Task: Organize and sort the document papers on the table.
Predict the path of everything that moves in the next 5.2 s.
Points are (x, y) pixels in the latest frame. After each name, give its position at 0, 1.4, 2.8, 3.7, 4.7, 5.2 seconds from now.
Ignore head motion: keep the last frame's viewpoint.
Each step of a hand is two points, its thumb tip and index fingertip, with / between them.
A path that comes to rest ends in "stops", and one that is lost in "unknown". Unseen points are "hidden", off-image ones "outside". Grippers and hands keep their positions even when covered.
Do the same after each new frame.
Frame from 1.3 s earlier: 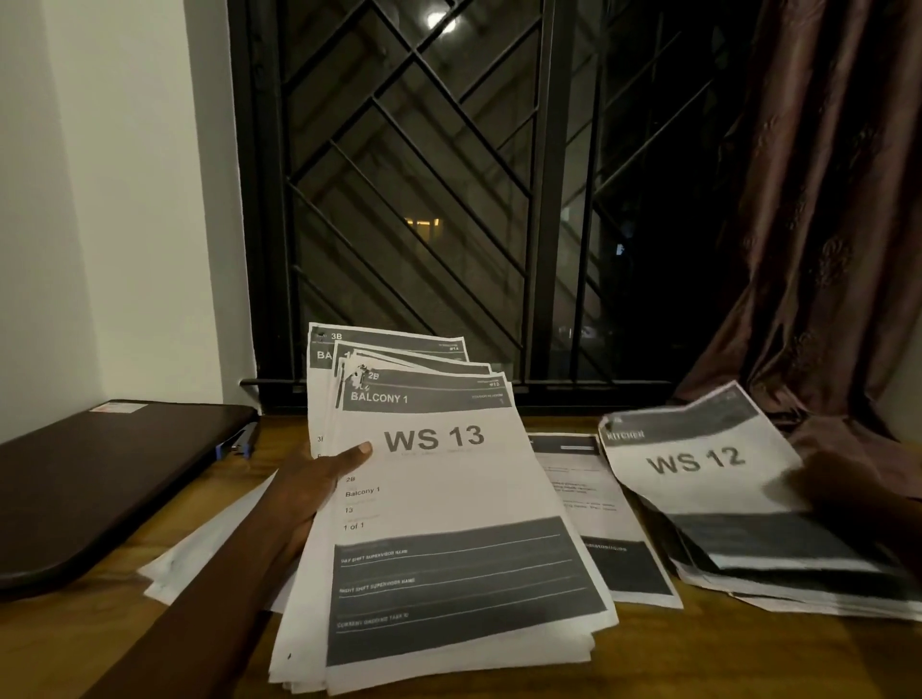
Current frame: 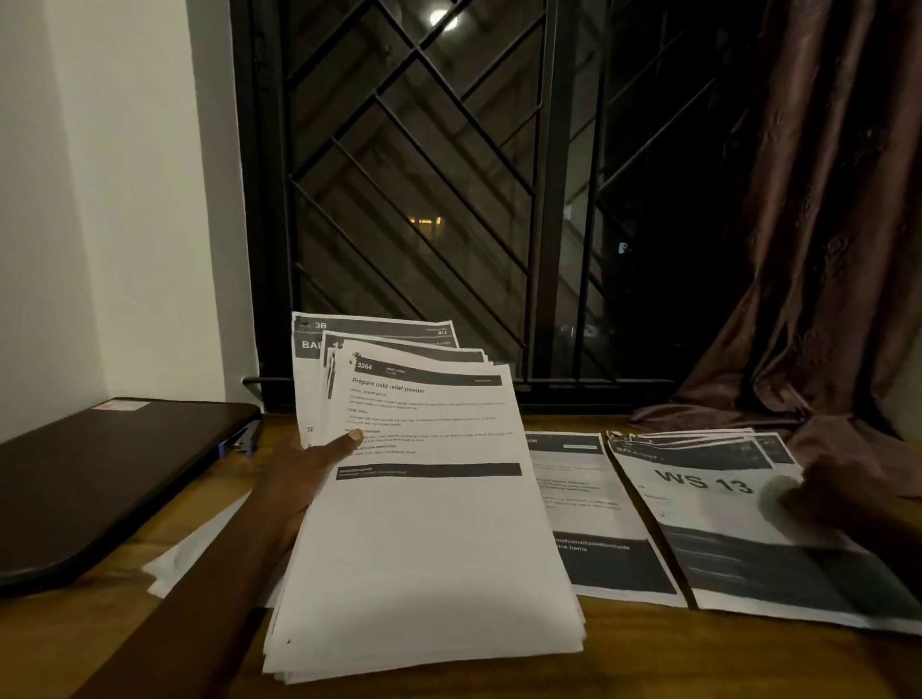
stack of mixed printed papers: (425, 504) (321, 425) (409, 488) (404, 498) (455, 507) (449, 487)
instruction sheet with thin stripe: (432, 497) (360, 538) hidden hidden hidden hidden
sheet numbered 2933: hidden (311, 418) (596, 520) (596, 520) hidden hidden
sheet numbered 2683: hidden hidden (421, 473) (574, 441) (643, 544) (643, 544)
WS 08 sheet: hidden hidden hidden (423, 493) (494, 476) (613, 495)
left hand: (360, 434)/(357, 402) (265, 396)/(279, 391) (344, 418)/(342, 411) (359, 423)/(357, 418) (397, 427)/(398, 415) (370, 419)/(361, 407)

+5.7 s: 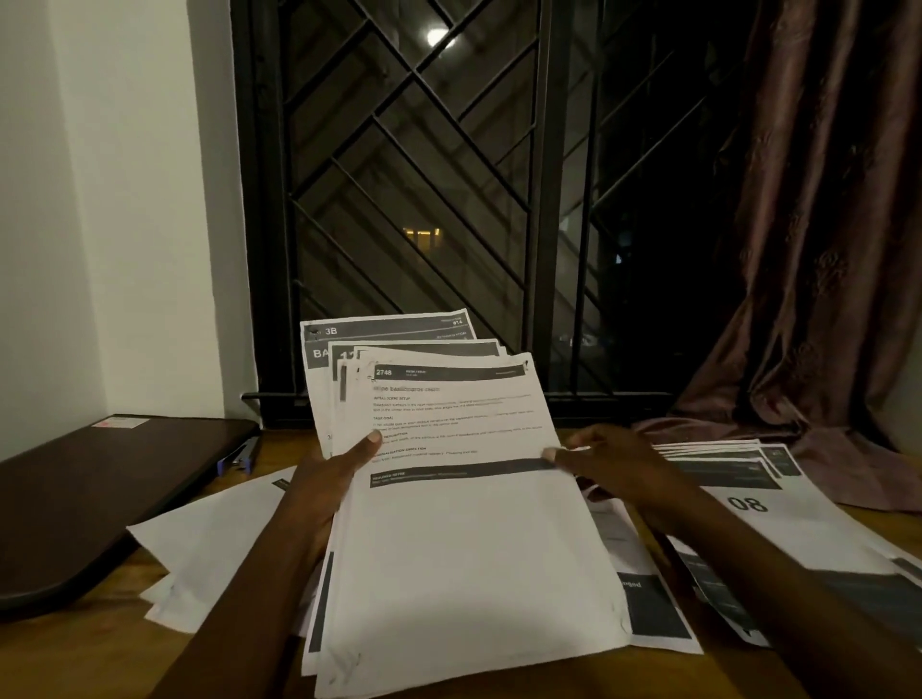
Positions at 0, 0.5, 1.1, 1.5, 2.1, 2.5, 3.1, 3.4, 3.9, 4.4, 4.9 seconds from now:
stack of mixed printed papers: (461, 512) (388, 467) (345, 438) (408, 508) (360, 470) (260, 411) (433, 509) (439, 535) (335, 470) (393, 483) (430, 528)
striped sheet numbered 2746: (468, 512) (565, 427) (356, 573) (352, 586) (345, 613) (345, 613) hidden hidden hidden hidden hidden
striped sheet numbered 2765: hidden (386, 467) (343, 445) (400, 507) (516, 436) (410, 494) (400, 534) (395, 557) (385, 601) stops
sheet numbered 2930: hidden hidden hidden hidden (360, 448) (268, 396) (431, 487) (483, 500) (578, 491) (572, 541) (572, 541)
sheet numbered 34: hidden hidden hidden hidden hidden hidden hidden (365, 510) (345, 463) (404, 483) (491, 500)
left hand: (379, 436)/(376, 422) (305, 419)/(304, 412) (280, 411)/(286, 398) (341, 437)/(346, 430) (311, 443)/(315, 417) (241, 419)/(258, 429) (358, 450)/(362, 439) (387, 466)/(389, 450) (264, 444)/(281, 443) (337, 420)/(330, 426) (386, 457)/(392, 454)
right hand: (546, 452)/(562, 457) (637, 439)/(637, 450) (445, 491)/(444, 498) (458, 453)/(463, 440) (599, 425)/(593, 424) (504, 452)/(497, 445) (505, 433)/(498, 457) (556, 455)/(564, 465) (619, 491)/(630, 482) (573, 431)/(575, 457) (562, 452)/(553, 455)

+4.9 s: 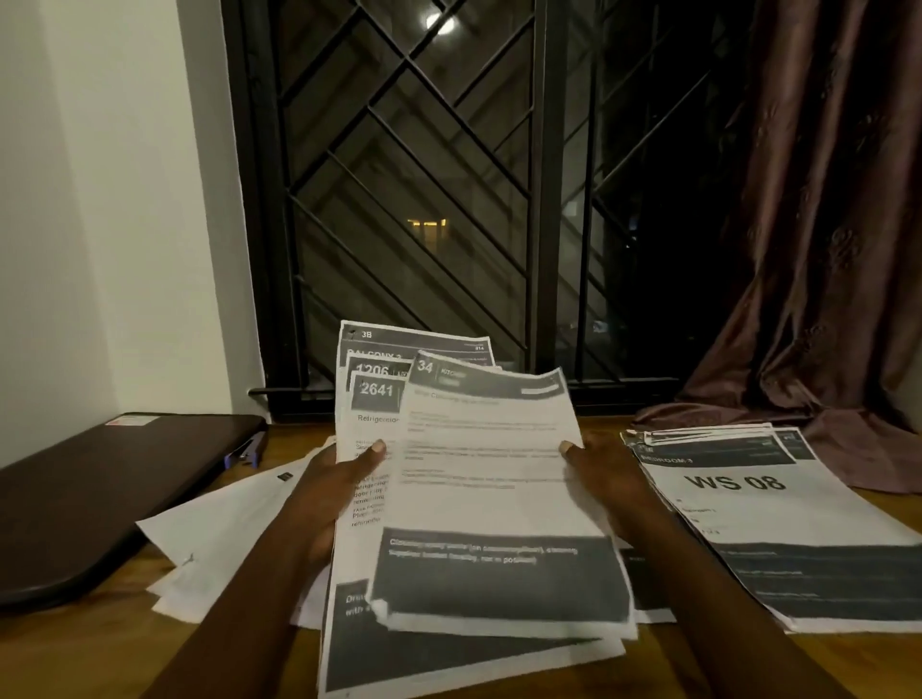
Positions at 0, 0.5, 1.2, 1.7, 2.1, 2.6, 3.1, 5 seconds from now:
stack of mixed printed papers: (432, 519) (328, 454) (461, 525) (350, 459) (434, 491) (447, 529) (345, 450) (398, 467)
sheet numbered 34: (490, 490) (595, 510) (649, 567) (649, 567) hidden hidden hidden hidden
sheet numbered 2641: (367, 512) (332, 455) (486, 511) (583, 502) (621, 558) (621, 558) (621, 558) hidden
sheet numbered 1206: hidden hidden (362, 518) (349, 454) (426, 471) (496, 472) (590, 501) (632, 546)
striped photo wall instruction sheet: hidden hidden hidden hidden hidden (431, 640) (350, 458) (321, 635)
left hand: (386, 449)/(393, 446) (258, 426)/(277, 436) (399, 445)/(409, 442) (265, 406)/(277, 425) (353, 421)/(356, 418) (383, 448)/(393, 442) (257, 416)/(279, 417) (338, 425)/(339, 423)
right hand: (564, 441)/(555, 444) (630, 484)/(640, 484) (549, 444)/(552, 453) (643, 455)/(641, 453) (575, 401)/(570, 429) (566, 441)/(566, 439) (630, 483)/(636, 479) (486, 440)/(478, 455)

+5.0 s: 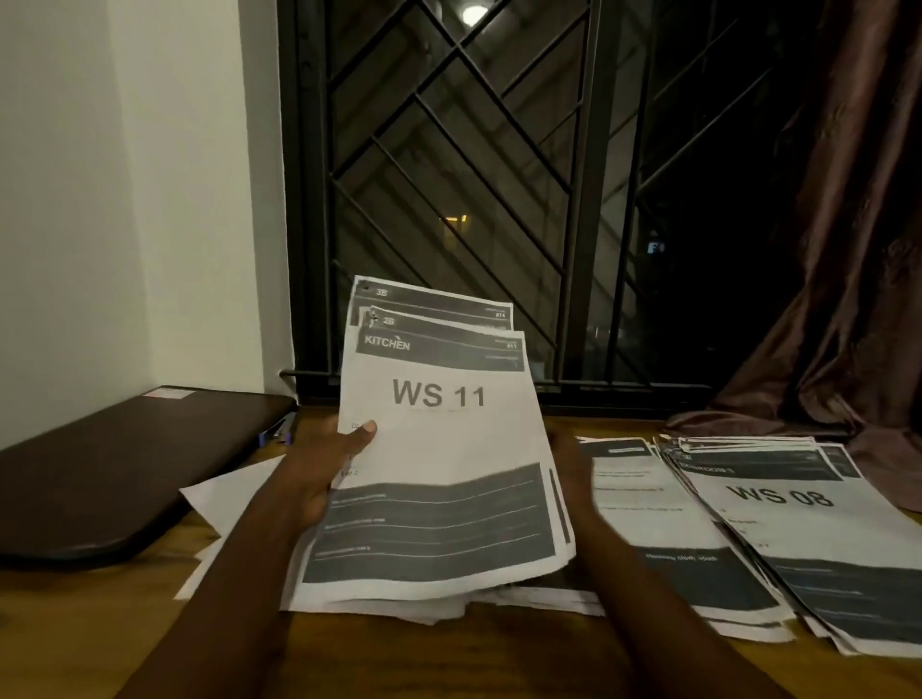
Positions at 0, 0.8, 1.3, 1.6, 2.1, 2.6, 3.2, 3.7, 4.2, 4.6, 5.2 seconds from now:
stack of mixed printed papers: (435, 454) (495, 470) (509, 480) hidden hidden hidden hidden hidden hidden hidden hidden
striped photo wall instruction sheet: (403, 608) (499, 496) stops
WS 11 sheet: (435, 461) (724, 450) (856, 551) (856, 551) (856, 551) (856, 551) (856, 551) hidden hidden hidden hidden
sheet numbered 85: hidden (506, 471) (523, 481) (530, 467) (608, 481) (642, 509) stops
WS 14 sheet: hidden (412, 325) (414, 364) (405, 416) (369, 400) (473, 452) (768, 501) (805, 540) (814, 552) (867, 542) (870, 350)
stack of WS sheets: (807, 540) (807, 540) (807, 540) (807, 540) (807, 540) (807, 540) (807, 540) (807, 540) (848, 562) (897, 547) (918, 349)
left hand: (379, 408)/(377, 407) (438, 437)/(449, 428) (456, 439)/(460, 423) (406, 414)/(421, 424) (313, 396)/(324, 395) (416, 424)/(419, 433) (487, 445)/(492, 449) (660, 452)/(664, 441) (729, 498)/(725, 477) (751, 510)/(740, 479) (778, 324)/(759, 305)
right hand: (525, 434)/(517, 448) (779, 433)/(787, 456) (652, 417)/(654, 450) (592, 425)/(589, 430) (662, 448)/(665, 448) (602, 413)/(583, 448) (837, 471)/(846, 478) (895, 475)/(921, 487) (855, 485)/(886, 494) (886, 508)/(885, 510) outside

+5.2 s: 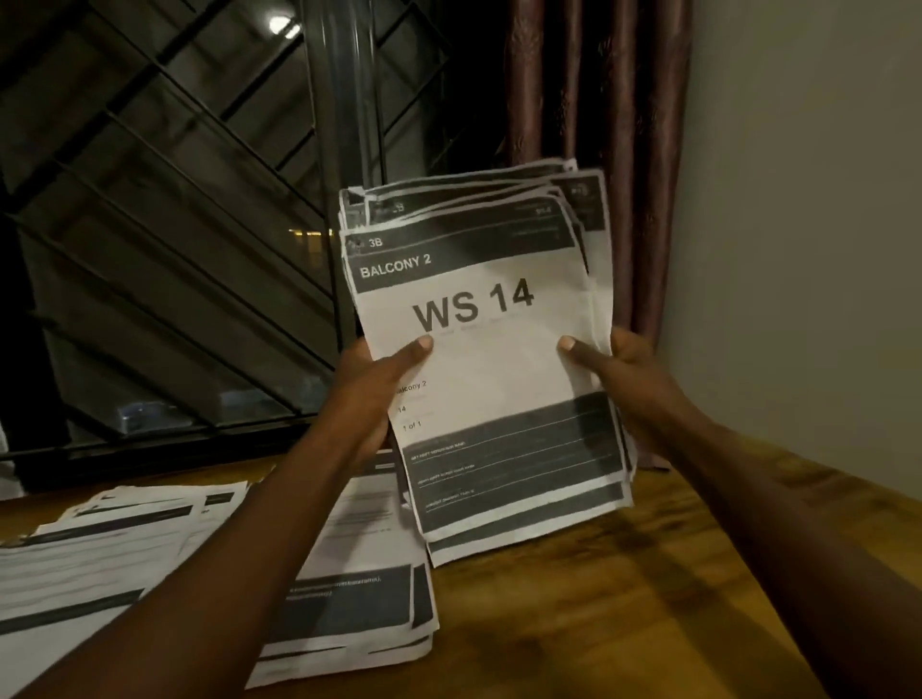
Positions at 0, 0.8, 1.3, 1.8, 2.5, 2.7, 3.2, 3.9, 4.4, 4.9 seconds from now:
WS 14 sheet: (487, 360) (524, 398) (542, 400) (410, 481) (372, 536) (359, 527) (358, 536) (316, 533) (310, 527) (331, 544)
stack of WS sheets: (493, 360) (533, 393) (549, 396) (413, 483) (353, 530) (336, 524) (335, 535) (315, 532) (307, 526) (327, 543)
WS 17 sheet: hidden hidden hidden hidden hidden hidden hidden (446, 499) (583, 527) (590, 543)
left hand: (431, 343)/(424, 326) (480, 371)/(461, 351) (506, 416)/(493, 393) (340, 464)/(357, 441) (297, 509)/(302, 486) (284, 500)/(291, 480) (284, 509)/(290, 495) (241, 503)/(247, 489) (236, 501)/(248, 490) (255, 507)/(264, 496)
right hand: (567, 336)/(563, 329) (570, 360)/(577, 336) (586, 369)/(597, 344) (463, 443)/(456, 437) (429, 460)/(417, 459) (444, 450)/(431, 467) (435, 476)/(426, 475) (469, 448)/(475, 447) (610, 467)/(627, 464) (523, 490)/(549, 455)

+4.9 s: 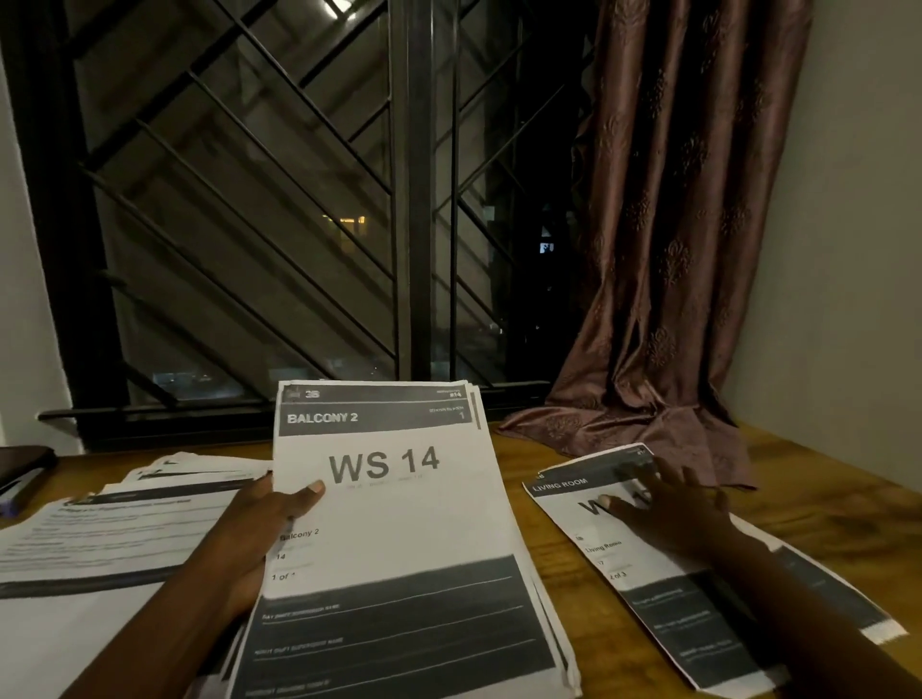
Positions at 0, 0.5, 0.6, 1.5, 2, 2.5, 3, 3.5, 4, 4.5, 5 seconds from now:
WS 14 sheet: (396, 533) (386, 521) (382, 527) (381, 528) (378, 520) (377, 528) stops
stack of WS sheets: (401, 533) (389, 521) (385, 527) (388, 528) (381, 520) (381, 528) (389, 531) (393, 529) (389, 528) (394, 531) (397, 526)
WS 17 sheet: (684, 562) (664, 541) (664, 541) (664, 541) (664, 541) hidden hidden hidden hidden hidden hidden
WS 16 sheet: hidden hidden hidden (517, 502) (667, 515) (651, 549) (687, 548) stops
left hand: (326, 487)/(333, 477) (318, 479)/(323, 464) (313, 480)/(319, 467) (319, 481)/(319, 463) (310, 488)/(320, 476) (311, 490)/(322, 484) (312, 483)/(324, 470) stops
right hand: (598, 495)/(621, 460) (478, 439)/(467, 445) (475, 452)/(467, 455) (496, 439)/(497, 412) (672, 428)/(670, 412) (664, 478)/(660, 456) (479, 468)/(474, 464) (504, 441)/(513, 415) (487, 467)/(481, 483) (491, 471)/(488, 484) (516, 433)/(520, 462)

